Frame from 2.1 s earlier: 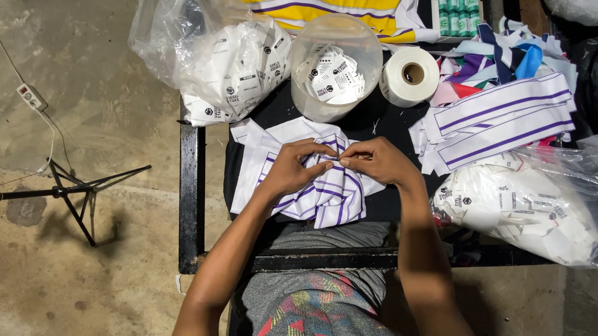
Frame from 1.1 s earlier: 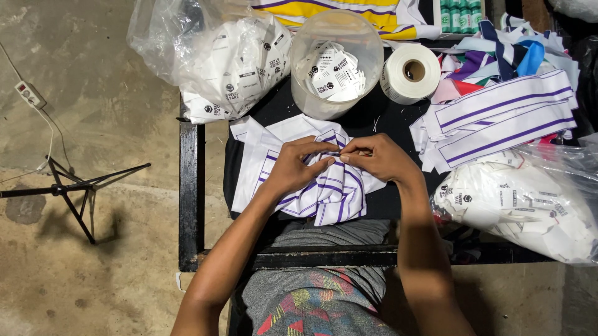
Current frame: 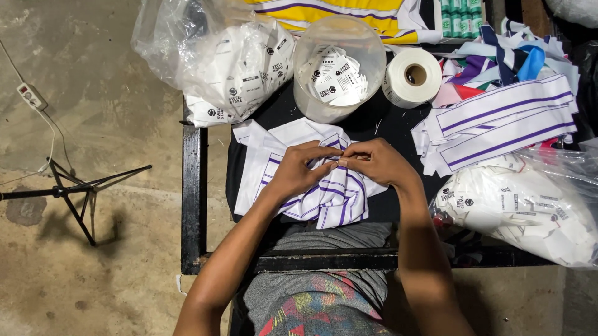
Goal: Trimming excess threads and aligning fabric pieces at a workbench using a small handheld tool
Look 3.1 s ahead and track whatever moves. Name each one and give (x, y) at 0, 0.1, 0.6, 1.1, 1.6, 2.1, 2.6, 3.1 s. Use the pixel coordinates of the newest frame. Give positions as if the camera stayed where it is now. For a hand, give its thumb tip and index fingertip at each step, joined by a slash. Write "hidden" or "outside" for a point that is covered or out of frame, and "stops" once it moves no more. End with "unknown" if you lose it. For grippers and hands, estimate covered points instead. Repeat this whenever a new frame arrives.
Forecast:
right hand: (342, 162)/(340, 164) (344, 162)/(341, 163) (343, 163)/(340, 163) (341, 163)/(338, 163) (339, 164)/(338, 164) (337, 164)/(338, 165) (340, 165)/(336, 163) (350, 147)/(350, 135)

